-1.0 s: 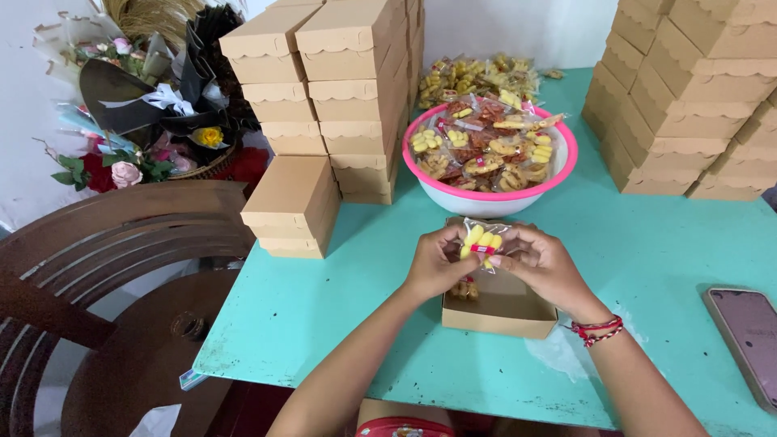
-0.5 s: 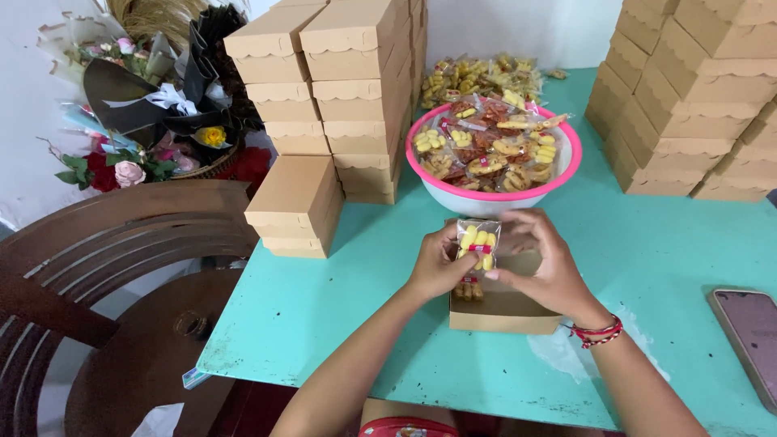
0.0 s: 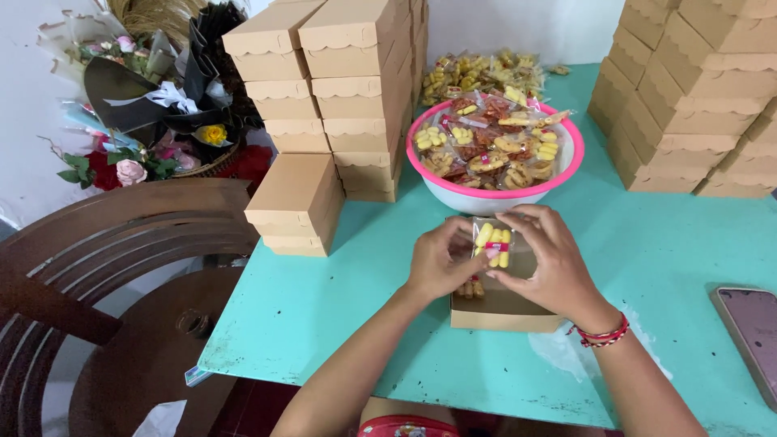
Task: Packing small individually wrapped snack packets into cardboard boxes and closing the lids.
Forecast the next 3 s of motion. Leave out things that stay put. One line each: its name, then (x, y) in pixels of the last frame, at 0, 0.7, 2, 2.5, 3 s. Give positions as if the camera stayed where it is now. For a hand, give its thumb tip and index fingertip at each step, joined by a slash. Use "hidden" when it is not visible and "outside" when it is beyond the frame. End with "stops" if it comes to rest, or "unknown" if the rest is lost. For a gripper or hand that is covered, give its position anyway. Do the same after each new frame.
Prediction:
clear packet of yellow snack sticks with red label: (493, 245) (492, 271) (493, 285) (499, 290) (499, 290)
left hand: (489, 252)/(478, 236) (446, 219)/(436, 212) (451, 220)/(439, 213) (444, 222)/(443, 217) (433, 226)/(429, 221)
right hand: (494, 271)/(494, 215) (500, 297)/(491, 248) (500, 303)/(490, 270) (502, 257)/(493, 248) (515, 136)/(508, 118)

